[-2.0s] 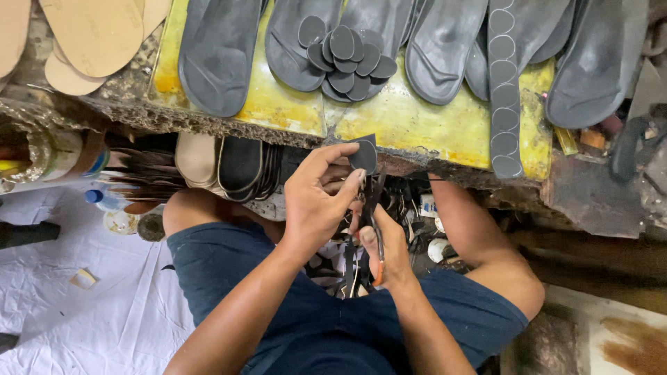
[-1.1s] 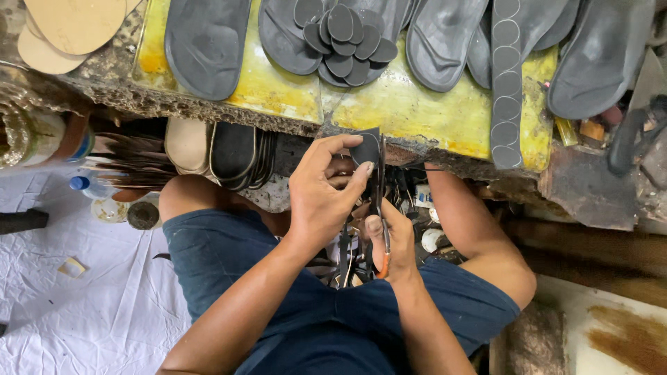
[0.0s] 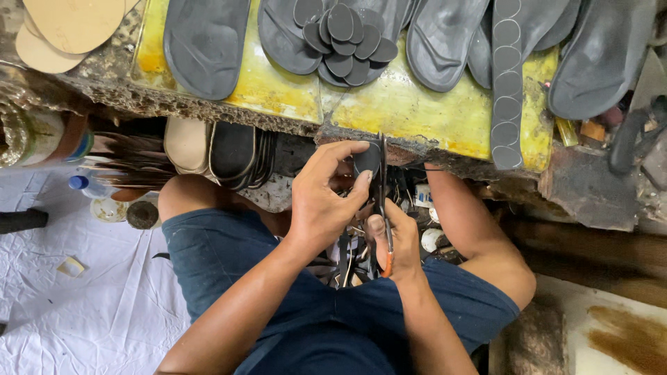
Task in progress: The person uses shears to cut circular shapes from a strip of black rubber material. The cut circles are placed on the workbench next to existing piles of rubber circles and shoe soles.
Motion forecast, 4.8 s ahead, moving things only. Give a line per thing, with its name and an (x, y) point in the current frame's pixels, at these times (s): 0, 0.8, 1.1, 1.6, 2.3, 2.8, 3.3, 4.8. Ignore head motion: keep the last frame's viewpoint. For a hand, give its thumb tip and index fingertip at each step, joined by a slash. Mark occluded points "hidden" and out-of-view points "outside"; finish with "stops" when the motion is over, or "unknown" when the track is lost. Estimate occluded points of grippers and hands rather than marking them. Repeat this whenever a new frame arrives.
small black rubber oval piece: (367, 159) (369, 167) (372, 172) (367, 167) (365, 172) (364, 170) (367, 175) (367, 175)
right hand: (371, 216)/(359, 213) (377, 215)/(362, 212) (375, 214)/(358, 217) (375, 221)/(363, 215) (369, 215)/(364, 219) (376, 218)/(361, 216) (374, 217)/(363, 218) (364, 237)/(355, 232)

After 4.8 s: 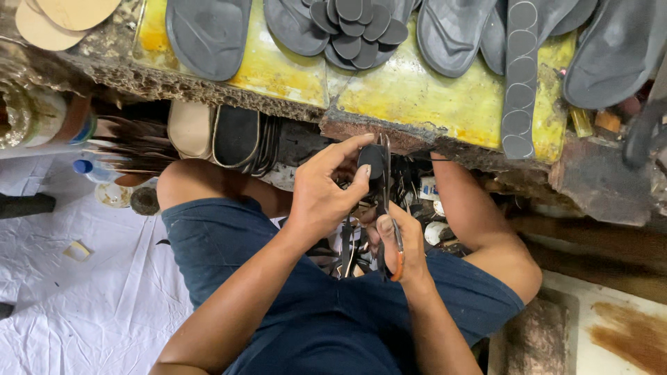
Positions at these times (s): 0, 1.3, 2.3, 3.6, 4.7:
shears with orange handle: (385, 201) (385, 200) (387, 197) (382, 207) (374, 228)
small black rubber oval piece: (371, 160) (369, 165) (367, 169) (359, 160) (362, 1)
left hand: (364, 167)/(367, 136) (365, 170)/(363, 144) (365, 172)/(369, 152) (355, 161)/(356, 141) outside
right hand: (367, 225)/(358, 220) (374, 218)/(367, 198) (381, 221)/(373, 195) (376, 224)/(363, 216) (366, 237)/(357, 245)

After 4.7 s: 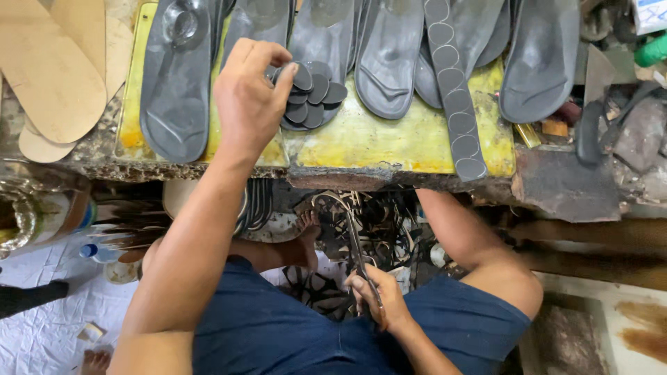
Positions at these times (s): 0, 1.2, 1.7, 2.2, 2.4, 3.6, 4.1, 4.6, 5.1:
shears with orange handle: (360, 266) (462, 129) (475, 88) (378, 285) (371, 291) (325, 280) (471, 215) (353, 283) (352, 204)
black rubber strip marked with circles: (452, 85) (442, 61) (478, 47) (330, 273) (283, 333) (278, 295) (395, 202) (399, 145) (413, 134)
left hand: (289, 67)/(286, 59) (353, 287)/(359, 270) (336, 279)/(344, 265) (320, 263)/(318, 235) (244, 301)/(242, 277) outside (283, 266)/(273, 243) (312, 180)/(301, 145) (320, 170)/(310, 136)
right hand: (353, 276)/(347, 285) (452, 127)/(475, 118) (473, 114)/(495, 102) (362, 311)/(369, 299) (354, 299)/(362, 292) (277, 287)/(300, 279) (430, 207)/(446, 211) (357, 290)/(340, 282) (344, 218)/(339, 220)

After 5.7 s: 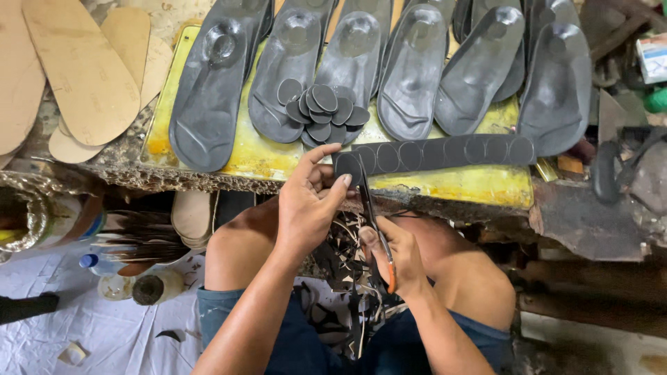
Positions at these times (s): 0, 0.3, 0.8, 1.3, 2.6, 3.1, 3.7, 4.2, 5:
shears with orange handle: (372, 219) (380, 242) (370, 237) (369, 230) (375, 246) (377, 239) (377, 240) (375, 240) (371, 243)
small black rubber oval piece: hidden (343, 187) (350, 206) (350, 200) (353, 210) (356, 205) stops
left hand: (345, 180)/(337, 149) (339, 192)/(323, 175) (349, 211)/(336, 191) (351, 204)/(335, 187) (357, 220)/(342, 193) (357, 214)/(347, 187) (357, 210)/(352, 183) (354, 211)/(345, 182) (349, 212)/(337, 177)
right hand: (366, 229)/(363, 246) (376, 252)/(354, 251) (360, 253)/(347, 243) (351, 248)/(352, 242) (369, 264)/(357, 262) (372, 262)/(357, 252) (370, 266)/(355, 255) (365, 264)/(354, 252) (364, 266)/(354, 263)

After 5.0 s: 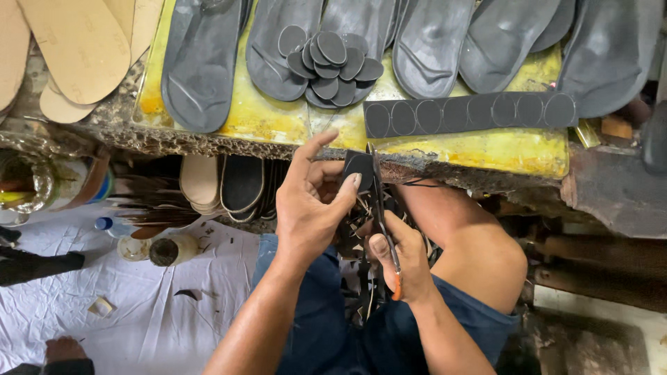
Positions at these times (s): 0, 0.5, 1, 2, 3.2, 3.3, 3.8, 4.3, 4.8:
small black rubber oval piece: (359, 170) (369, 180) (368, 179) (359, 179) (355, 170) (358, 172) (358, 172) (357, 169) (362, 173)
left hand: (355, 180)/(342, 141) (366, 185)/(362, 152) (371, 182)/(363, 157) (364, 179)/(359, 153) (361, 178)/(347, 149) (363, 180)/(351, 149) (362, 180)/(357, 144) (361, 178)/(349, 150) (367, 179)/(356, 155)
right hand: (370, 238)/(360, 234) (380, 235)/(364, 227) (379, 230)/(362, 226) (378, 236)/(362, 226) (380, 223)/(362, 234) (376, 229)/(359, 230) (375, 236)/(362, 234) (369, 231)/(356, 232) (377, 233)/(361, 236)

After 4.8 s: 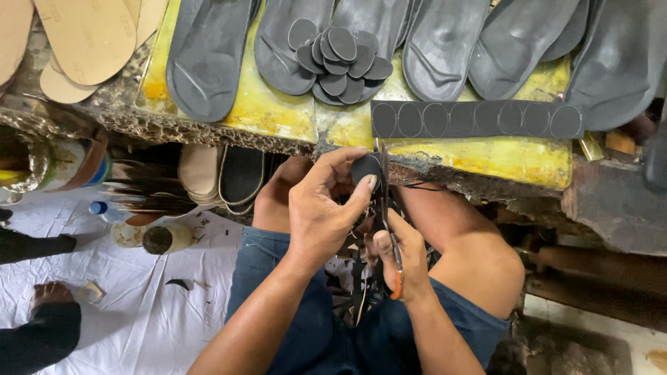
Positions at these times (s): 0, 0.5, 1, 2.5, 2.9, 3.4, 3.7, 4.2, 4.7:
shears with orange handle: (384, 211) (388, 212) (389, 210) (385, 214) (385, 217) (387, 231) (400, 226) (397, 223) (386, 199)
black rubber strip marked with circles: (476, 119) (476, 119) (476, 119) (476, 119) (476, 119) (476, 119) (476, 119) (483, 117) (453, 121)
small black rubber oval piece: (366, 171) (371, 177) (373, 180) (360, 179) (357, 180) (326, 24) (331, 28) stops
left hand: (370, 178)/(361, 152) (374, 185)/(370, 156) (372, 187)/(369, 161) (360, 183)/(361, 160) (354, 182)/(359, 160) (337, 26)/(336, 12) (338, 40)/(337, 10) (387, 129)/(378, 108) (362, 135)/(360, 118)
right hand: (377, 232)/(360, 234) (381, 232)/(363, 230) (383, 233)/(360, 228) (378, 238)/(362, 232) (376, 236)/(363, 233) (382, 238)/(365, 236) (395, 239)/(372, 234) (394, 233)/(372, 236) (379, 206)/(363, 198)

